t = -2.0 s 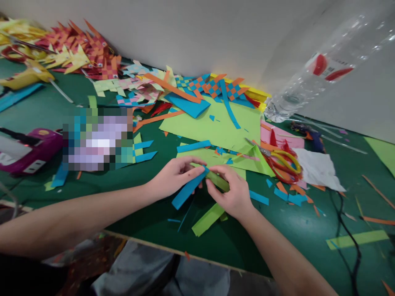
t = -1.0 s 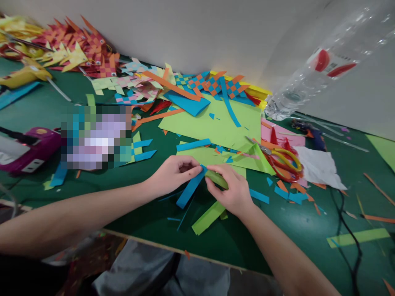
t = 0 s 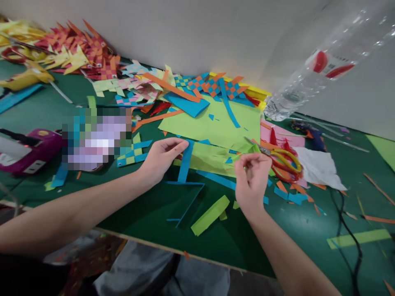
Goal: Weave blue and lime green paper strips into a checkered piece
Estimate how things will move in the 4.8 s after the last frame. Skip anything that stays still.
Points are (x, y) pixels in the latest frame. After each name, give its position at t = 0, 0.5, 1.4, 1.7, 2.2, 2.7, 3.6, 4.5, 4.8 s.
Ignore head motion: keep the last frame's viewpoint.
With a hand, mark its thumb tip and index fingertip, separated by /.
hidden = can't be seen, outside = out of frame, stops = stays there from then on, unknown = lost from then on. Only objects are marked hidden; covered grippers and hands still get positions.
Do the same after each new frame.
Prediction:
blue and lime woven paper piece: (191, 154) (190, 150) (199, 158) (198, 161) (201, 165) (202, 166) (205, 172) (208, 176) (207, 177)
folded blue paper strip: (193, 197) (188, 203) (250, 174) (247, 179) (219, 187) (222, 195) (203, 184) (206, 193) (206, 194)
left hand: (189, 143)/(189, 146) (187, 137)/(186, 141) (194, 148)/(190, 152) (196, 151)/(192, 156) (198, 157)/(195, 162) (200, 156)/(196, 163) (201, 161)/(197, 167) (203, 168)/(202, 173) (203, 170)/(203, 173)
right hand: (239, 161)/(247, 160) (201, 185)/(199, 180) (234, 155)/(237, 153) (234, 159)/(238, 155) (235, 165)/(234, 162) (231, 166)/(239, 159) (216, 175)/(213, 163) (210, 176)/(208, 164) (209, 176)/(208, 165)

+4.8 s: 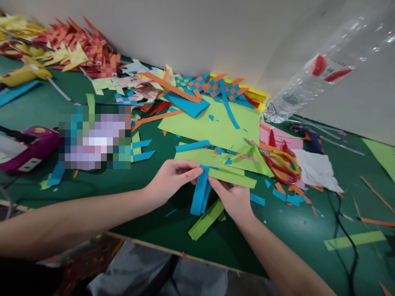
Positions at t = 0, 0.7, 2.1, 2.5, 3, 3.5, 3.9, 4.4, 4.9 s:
folded blue paper strip: (206, 194) (211, 192) (208, 194) (208, 195) (208, 196) (203, 200) (199, 203) (198, 199) (196, 195)
left hand: (203, 170)/(202, 174) (203, 171)/(203, 175) (207, 177)/(207, 169) (204, 173)/(203, 171) (207, 178)/(211, 170) (208, 181)/(214, 169) (207, 177)/(212, 166) (206, 177)/(210, 167) (206, 178)/(209, 168)
right hand: (209, 176)/(208, 165) (215, 176)/(218, 165) (214, 171)/(217, 172) (213, 172)/(217, 173) (212, 175)/(214, 174) (212, 173)/(216, 174) (215, 173)/(217, 184) stops

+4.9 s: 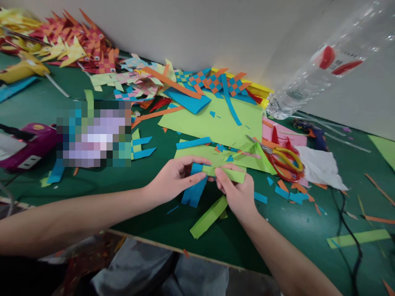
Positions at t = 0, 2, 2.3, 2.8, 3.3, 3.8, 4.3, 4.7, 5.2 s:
blue and lime woven paper piece: (202, 176) (195, 155) (186, 141) (186, 144) (184, 143) (171, 140) (187, 156) (190, 160) (193, 171)
folded blue paper strip: (197, 193) (194, 165) (186, 151) (184, 157) (182, 157) hidden hidden hidden hidden
folded blue paper strip: (193, 143) (193, 143) (193, 143) (193, 143) (191, 142) (225, 146) (234, 158) (232, 160) (239, 171)
left hand: (207, 176)/(210, 165) (195, 144)/(192, 147) (180, 128)/(179, 132) (186, 134)/(184, 138) (185, 132)/(182, 136) (172, 124)/(170, 130) (193, 142)/(188, 148) (196, 148)/(188, 153) (201, 160)/(191, 167)
right hand: (216, 169)/(217, 181) (227, 180)/(228, 174) (234, 173)/(233, 165) (216, 153)/(208, 142) (203, 147)/(194, 140) (241, 127)/(232, 119) (240, 151)/(243, 147) (234, 154)/(236, 151) (231, 159)/(230, 153)

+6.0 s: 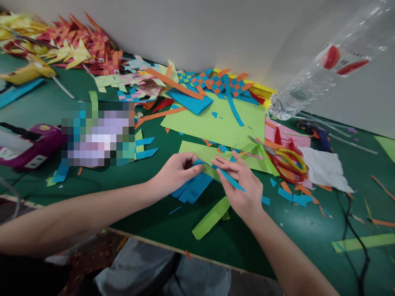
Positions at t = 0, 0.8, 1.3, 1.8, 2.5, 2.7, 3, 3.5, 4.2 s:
blue and lime woven paper piece: (199, 179) (202, 176) (204, 177) (203, 180) (204, 181) (203, 181) (204, 181) (207, 177) (207, 180)
folded blue paper strip: (228, 178) (208, 183) (209, 186) (209, 190) (213, 188) (211, 189) (212, 189) (212, 186) (212, 191)
left hand: (206, 166)/(199, 171) (206, 162)/(193, 167) (207, 164)/(209, 157) (207, 165)/(209, 162) (207, 166)/(210, 163) (207, 166)/(210, 163) (208, 165)/(210, 160) (209, 164)/(206, 163) (210, 169)/(203, 174)
right hand: (221, 172)/(217, 167) (223, 166)/(227, 153) (216, 170)/(219, 163) (215, 171)/(219, 164) (217, 169)/(219, 164) (216, 170)/(218, 165) (216, 170)/(220, 166) (220, 166)/(224, 161) (219, 168)/(215, 164)

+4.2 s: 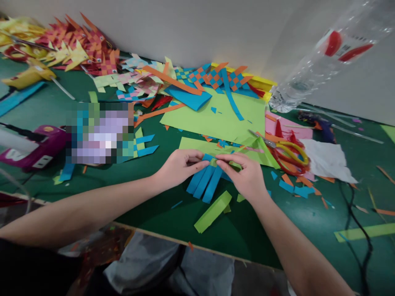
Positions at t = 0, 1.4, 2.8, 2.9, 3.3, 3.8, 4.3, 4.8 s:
blue and lime woven paper piece: (207, 174) (243, 159) (216, 175) (215, 175) (211, 180) (210, 183) (209, 185) (208, 187)
folded lime green paper strip: (213, 211) (208, 221) (199, 164) (199, 165) (199, 165) (211, 168) (220, 173) (221, 177)
left hand: (210, 163)/(203, 169) (211, 198)/(227, 205) (205, 168)/(200, 165) (205, 170)/(201, 167) (207, 173)/(204, 170) (207, 178)/(202, 170) (207, 179)/(206, 168) (203, 178)/(206, 170)
right hand: (218, 162)/(215, 158) (254, 141)/(249, 140) (224, 159)/(221, 159) (223, 160)/(220, 160) (218, 163)/(216, 162) (217, 171)/(219, 173) (205, 194)/(209, 175) (207, 186)/(208, 175)

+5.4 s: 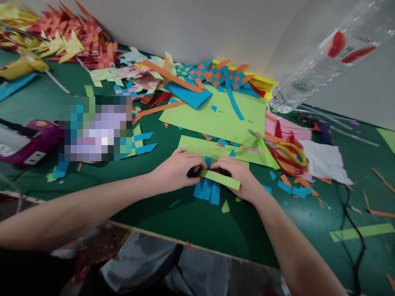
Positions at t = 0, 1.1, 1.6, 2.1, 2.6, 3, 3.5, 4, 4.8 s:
blue and lime woven paper piece: (208, 187) (208, 187) (209, 187) (209, 186) (208, 184) (208, 180) stops
left hand: (201, 177)/(204, 172) (201, 177)/(206, 172) (203, 180)/(206, 171) (207, 180)/(208, 176) (205, 177)/(207, 177) (204, 170)/(207, 160) (198, 177)/(213, 158) (199, 175)/(209, 164) (208, 199)/(218, 160)
right hand: (214, 176)/(210, 174) (214, 177)/(210, 170) (216, 165)/(223, 176) (216, 166)/(225, 177) (226, 164)/(212, 174) (227, 162)/(218, 166) (219, 188)/(216, 167) (221, 184)/(217, 169) (221, 189)/(216, 166)

